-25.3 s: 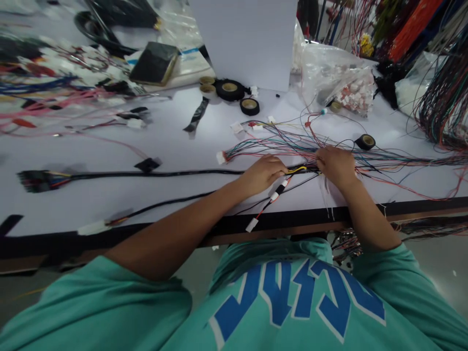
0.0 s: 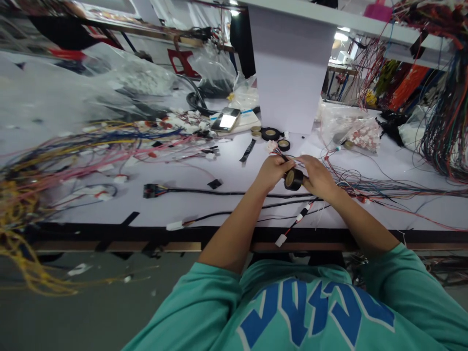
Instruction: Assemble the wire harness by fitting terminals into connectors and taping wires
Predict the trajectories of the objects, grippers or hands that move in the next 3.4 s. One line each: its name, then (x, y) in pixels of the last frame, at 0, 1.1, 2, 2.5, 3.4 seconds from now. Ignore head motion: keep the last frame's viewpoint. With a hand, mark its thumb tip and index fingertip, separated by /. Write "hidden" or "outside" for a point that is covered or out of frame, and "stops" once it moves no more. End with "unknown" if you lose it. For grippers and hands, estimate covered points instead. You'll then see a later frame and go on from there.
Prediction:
black tape roll: (294, 179) (298, 182) (297, 184) (297, 186) (302, 187)
left hand: (296, 163)/(289, 171) (302, 156)/(295, 164) (304, 161)/(298, 166) (302, 169)/(298, 173) (307, 165)/(301, 171)
right hand: (300, 175)/(290, 167) (306, 188)/(294, 191) (301, 179)/(304, 179) (303, 192)/(294, 196) (309, 195)/(299, 193)

